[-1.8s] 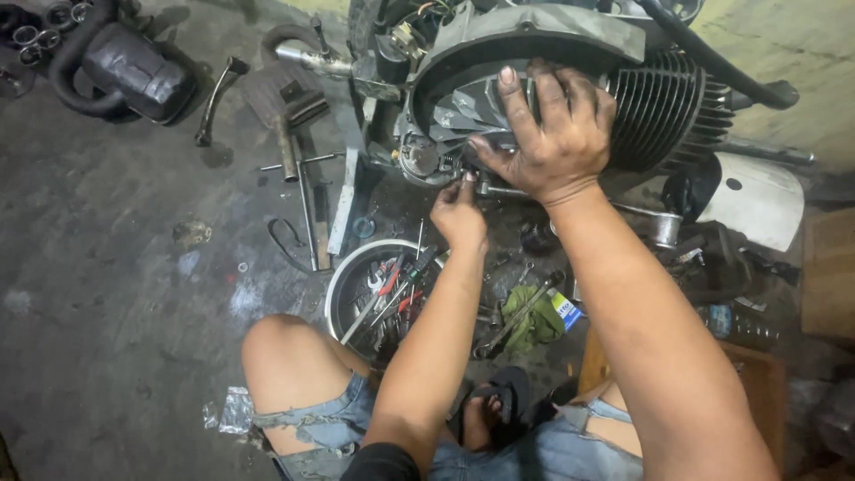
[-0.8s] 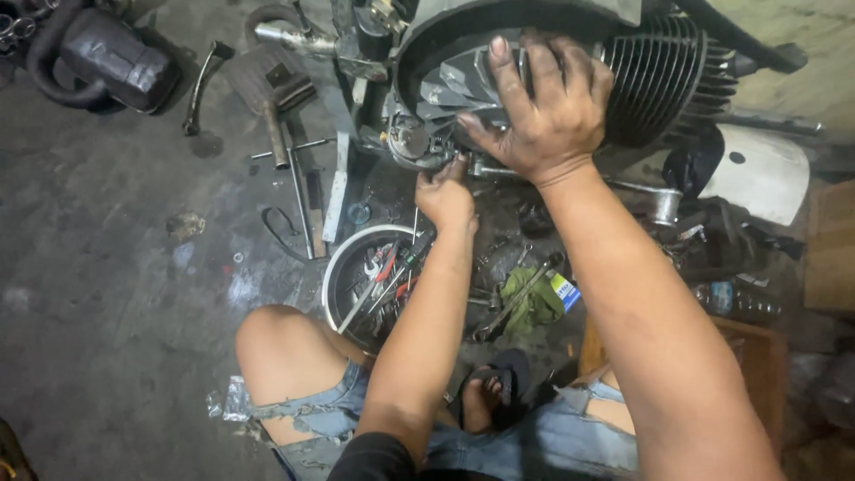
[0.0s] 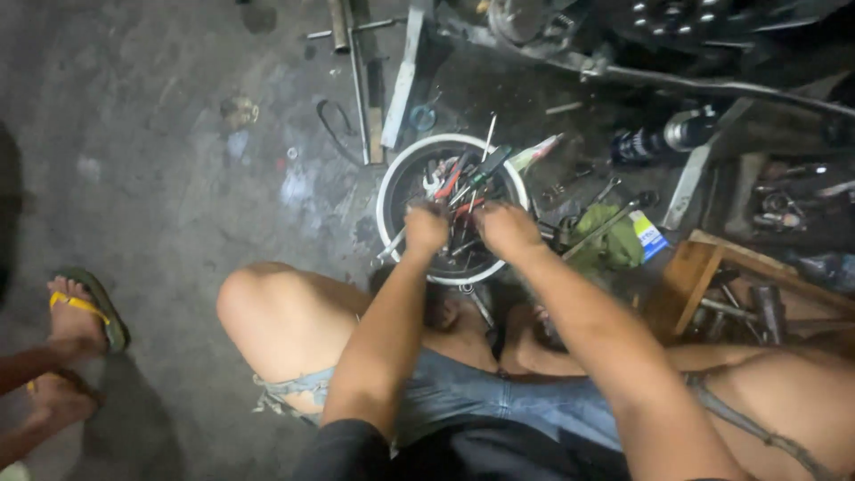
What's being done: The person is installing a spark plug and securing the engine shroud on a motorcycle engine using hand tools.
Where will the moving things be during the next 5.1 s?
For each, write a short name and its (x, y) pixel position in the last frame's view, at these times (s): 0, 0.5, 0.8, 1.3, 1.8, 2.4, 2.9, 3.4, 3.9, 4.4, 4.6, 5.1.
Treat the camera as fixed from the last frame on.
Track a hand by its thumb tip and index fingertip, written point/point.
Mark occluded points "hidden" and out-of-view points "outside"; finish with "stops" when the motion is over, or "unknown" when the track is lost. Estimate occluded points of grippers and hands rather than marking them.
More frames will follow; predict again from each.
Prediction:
long steel combination wrench: (401, 238) (401, 238) (401, 238) (401, 238) (419, 215) (437, 237) (437, 237) (437, 237) (437, 237) (437, 237) (437, 237) (447, 243)
green-handled screwdriver: (481, 176) (481, 176) (481, 176) (486, 202) (477, 185) (477, 185) (477, 185) (477, 185) (473, 182) (469, 172) (467, 174) (457, 172)
thin flat steel strip: (486, 147) (485, 160) (467, 161) (443, 153) stops
left hand: (441, 214)/(439, 210) (438, 248)/(439, 253) (444, 235)/(438, 241) (437, 234)/(437, 232) (406, 213)/(409, 203) (428, 228)/(431, 221) (399, 197)/(399, 196) (446, 224)/(430, 216) (419, 212)/(414, 215) (425, 227)/(423, 232) (419, 225)/(412, 226) (425, 240)/(424, 237)
right hand: (478, 224)/(478, 221) (474, 256)/(479, 236) (464, 262)/(468, 234) (502, 224)/(497, 212) (497, 224)/(495, 214) (457, 230)/(467, 226) (459, 244)/(465, 235) (461, 247)/(466, 227) (461, 242)/(459, 231) (447, 224)/(456, 223) (451, 230)/(455, 226) (457, 230)/(460, 228)

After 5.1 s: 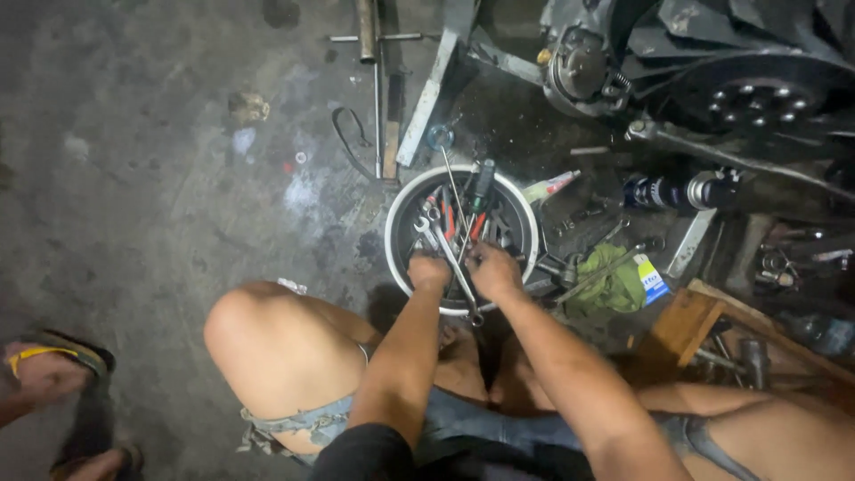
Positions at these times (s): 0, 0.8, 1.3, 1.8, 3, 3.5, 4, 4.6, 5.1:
long steel combination wrench: (457, 271) (449, 280) (454, 300) (454, 300) hidden hidden hidden hidden hidden
small metal spanner: hidden hidden (455, 241) (585, 147) hidden (611, 147) (611, 150) (609, 152) hidden
left hand: (431, 262)/(429, 258) (431, 252)/(430, 258) (448, 244)/(444, 238) (552, 133)/(508, 72) (640, 146)/(593, 18) (637, 138)/(585, 23) (639, 147)/(589, 29) (632, 139)/(589, 16) (640, 135)/(586, 14)
right hand: (469, 261)/(472, 258) (471, 264)/(472, 260) (454, 241)/(455, 235) (583, 148)/(582, 144) (597, 147)/(582, 145) (607, 151)/(604, 143) (616, 141)/(582, 143) (601, 145)/(590, 147) (604, 151)/(586, 161)

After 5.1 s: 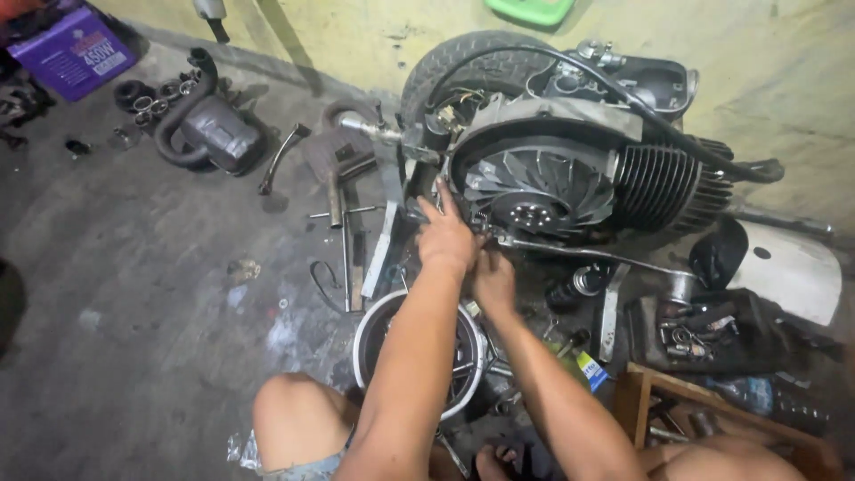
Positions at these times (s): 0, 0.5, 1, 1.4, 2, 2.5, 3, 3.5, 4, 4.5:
right hand: (481, 254)/(475, 263) (481, 248)/(467, 253) (483, 256)/(479, 259) (486, 254)/(480, 264) (487, 258)/(488, 259) (496, 245)/(497, 236) (488, 242)/(489, 234) (488, 248)/(492, 236) (493, 258)/(486, 264) (493, 242)/(487, 251)

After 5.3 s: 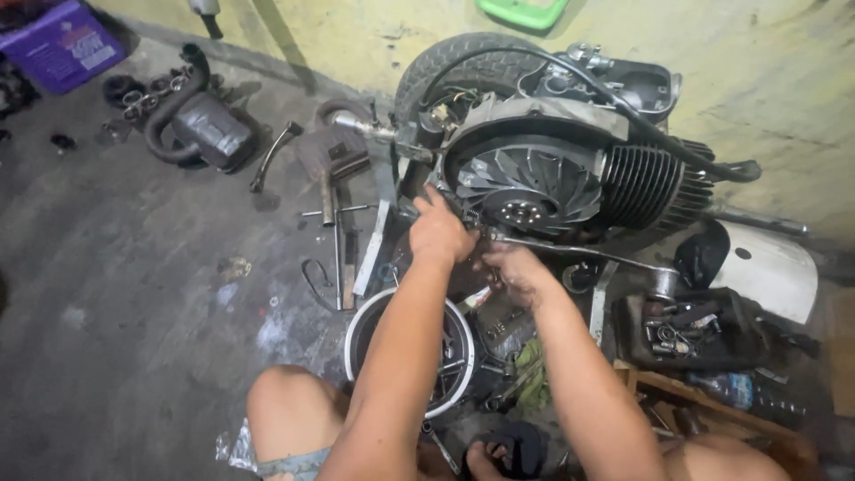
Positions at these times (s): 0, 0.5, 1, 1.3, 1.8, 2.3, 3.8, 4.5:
small metal spanner: hidden hidden hidden (482, 257) hidden hidden (493, 242) hidden

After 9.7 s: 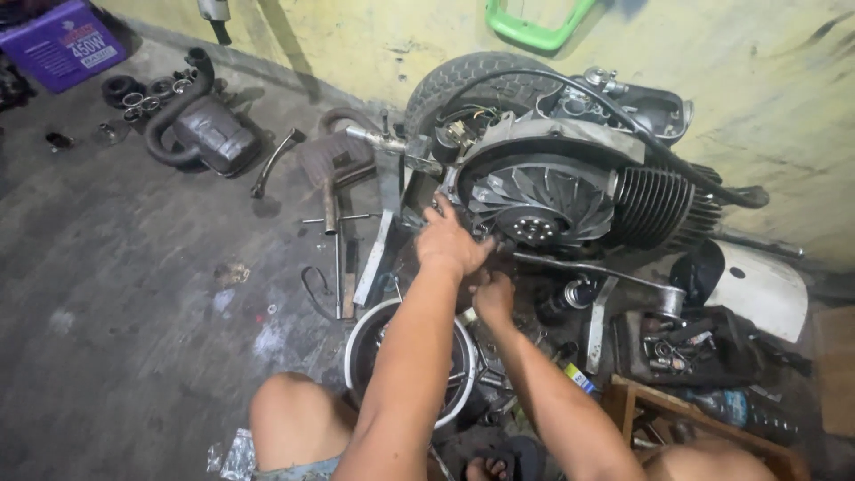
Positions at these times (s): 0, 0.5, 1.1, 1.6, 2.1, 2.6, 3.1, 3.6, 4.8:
right hand: (487, 275)/(484, 278) (508, 270)/(501, 273) (493, 268)/(483, 276) (524, 262)/(506, 268) (492, 270)/(481, 281) (496, 268)/(481, 275) (484, 269)/(483, 280) (487, 273)/(484, 276) (500, 261)/(500, 254)

